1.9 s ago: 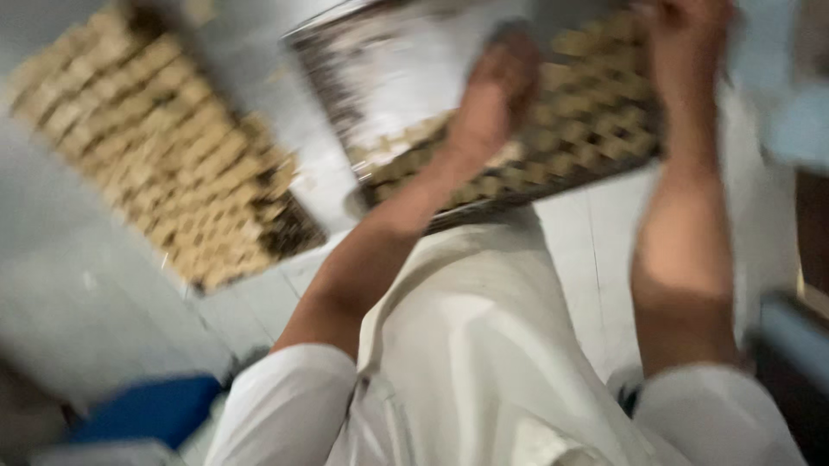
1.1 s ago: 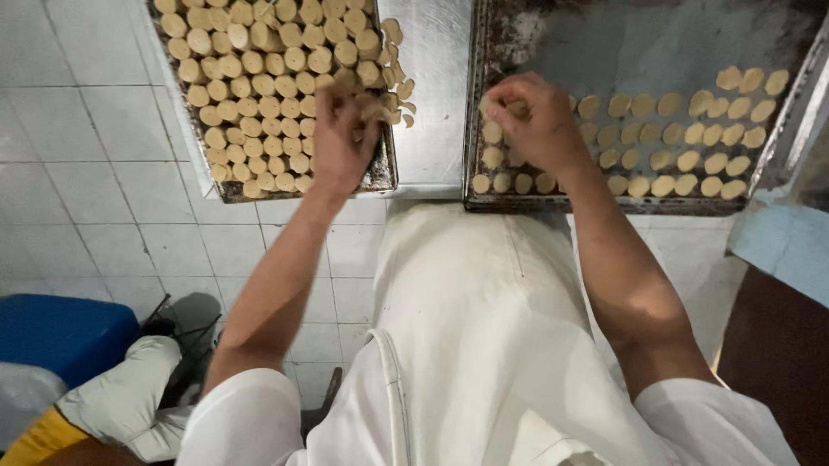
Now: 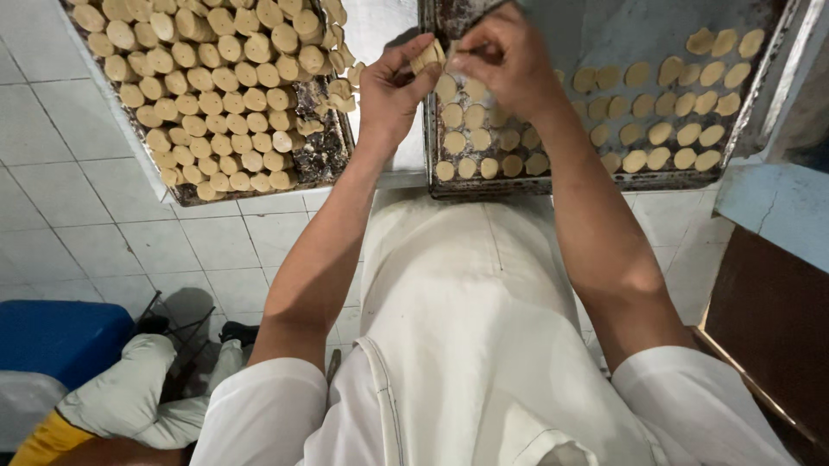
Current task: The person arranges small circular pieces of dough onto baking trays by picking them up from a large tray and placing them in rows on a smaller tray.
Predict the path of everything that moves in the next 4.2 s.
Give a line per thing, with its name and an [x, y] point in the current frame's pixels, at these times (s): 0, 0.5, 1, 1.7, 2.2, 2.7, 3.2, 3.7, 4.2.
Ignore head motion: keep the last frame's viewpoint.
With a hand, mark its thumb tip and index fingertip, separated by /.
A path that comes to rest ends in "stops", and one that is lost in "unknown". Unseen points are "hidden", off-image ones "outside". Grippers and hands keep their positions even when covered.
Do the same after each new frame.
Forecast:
stack of dough slices: [426, 57] [413, 58] [412, 62] [424, 58] [439, 52] [448, 51] [474, 51] [472, 49] [494, 46]
round dough slice: hidden hidden hidden [455, 50] [479, 48] hidden hidden hidden [447, 51]
left hand: [437, 69]/[430, 39] [424, 70]/[417, 40] [422, 72]/[416, 46] [430, 63]/[431, 41] [443, 63]/[443, 47] [452, 63]/[454, 39] [475, 63]/[479, 35] [477, 50]/[481, 34] [483, 49]/[485, 50]
right hand: [457, 65]/[470, 55] [432, 57]/[442, 51] [428, 60]/[432, 58] [465, 49]/[473, 50] [482, 47]/[497, 42] [476, 45]/[492, 47] [492, 57]/[505, 53] [528, 39]/[536, 42] [510, 47]/[511, 54]

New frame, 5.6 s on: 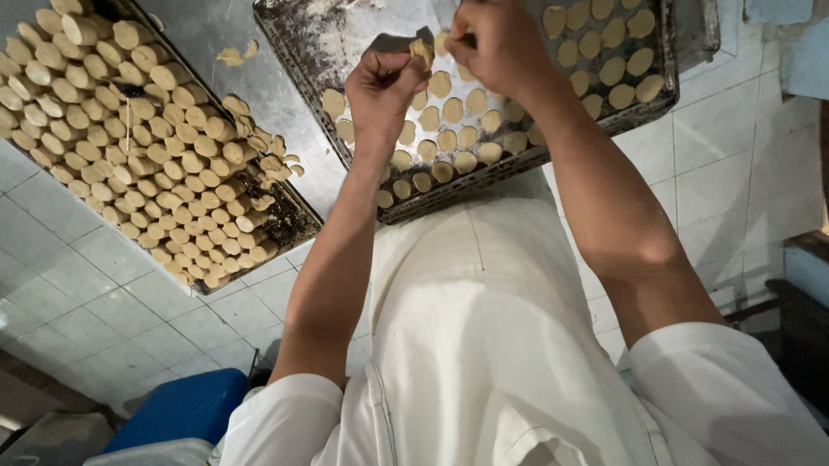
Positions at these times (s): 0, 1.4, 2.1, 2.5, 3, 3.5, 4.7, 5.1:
stack of dough slices: [420, 52] [442, 34] [465, 28] hidden hidden hidden hidden hidden
stack of dough slices: hidden hidden hidden hidden [286, 110] [346, 71] [364, 59] [372, 50]
left hand: [418, 61]/[411, 63] [435, 49]/[437, 50] [469, 47]/[470, 39] [451, 54]/[452, 31] [308, 121]/[302, 106] [366, 79]/[346, 57] [380, 66]/[366, 41] [382, 55]/[372, 31]
right hand: [442, 42]/[458, 30] [462, 33]/[465, 40] [475, 26]/[489, 32] outside [372, 134]/[357, 94] [366, 66]/[371, 60] [387, 50]/[397, 43] [423, 22]/[430, 16]

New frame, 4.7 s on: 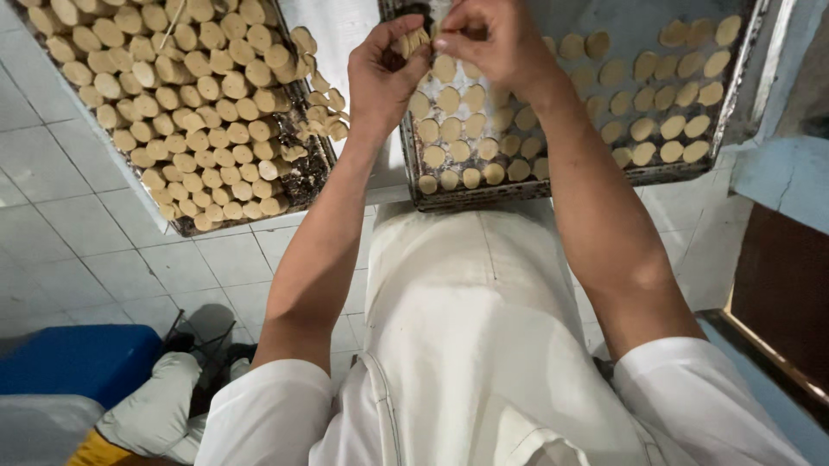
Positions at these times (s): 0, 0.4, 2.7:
stack of dough slices: [413, 43] [425, 37] [543, 15]
left hand: [428, 55]/[421, 26] [434, 44]/[431, 18] [532, 32]/outside
right hand: [442, 41]/[453, 37] [481, 25]/[489, 23] unknown

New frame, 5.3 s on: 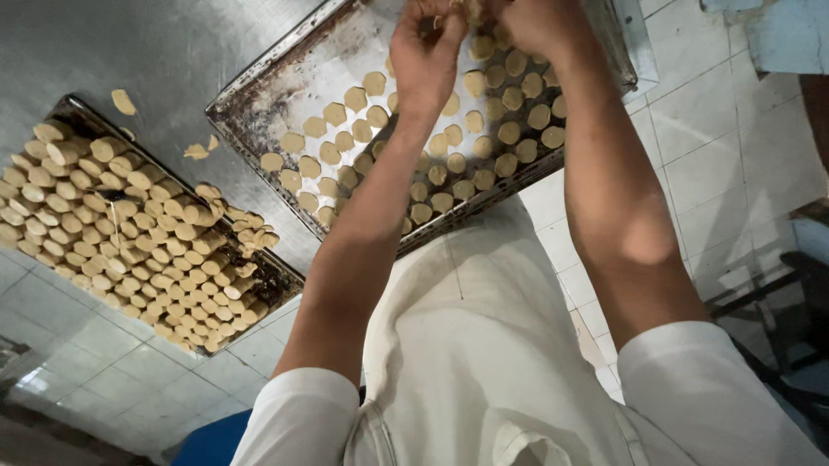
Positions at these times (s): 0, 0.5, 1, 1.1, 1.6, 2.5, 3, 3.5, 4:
stack of dough slices: [464, 10] [455, 5] [435, 31] [437, 47] [423, 46] hidden hidden hidden hidden
stack of dough slices: hidden hidden hidden hidden hidden hidden [240, 169] [302, 115] [315, 99]
left hand: [457, 13]/[451, 11] [455, 21]/[453, 18] [432, 43]/[437, 48] [429, 56]/[436, 65] [426, 68]/[430, 65] [338, 127]/[334, 116] [255, 164]/[240, 158] [321, 114]/[300, 96] [334, 103]/[314, 81]

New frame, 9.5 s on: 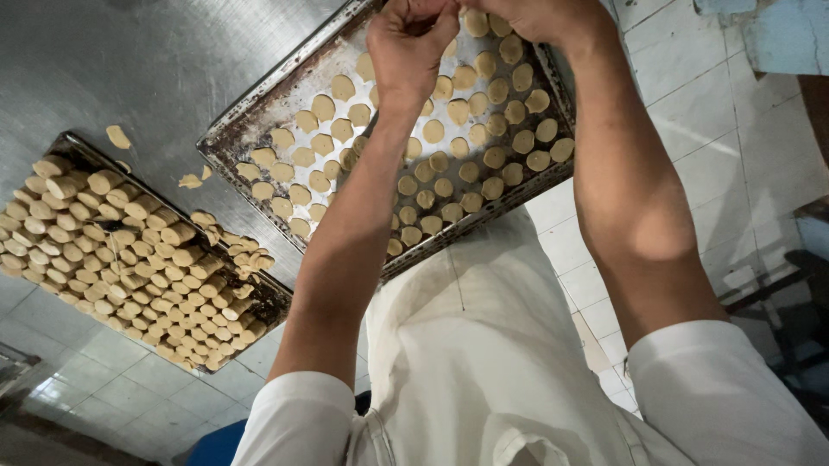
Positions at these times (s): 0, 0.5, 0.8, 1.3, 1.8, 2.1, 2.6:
left hand: [451, 7]/[447, 4] outside/[417, 6] outside [182, 172]/[158, 165] [197, 155]/[187, 151] [252, 165]/[223, 145] [251, 161]/[231, 145]

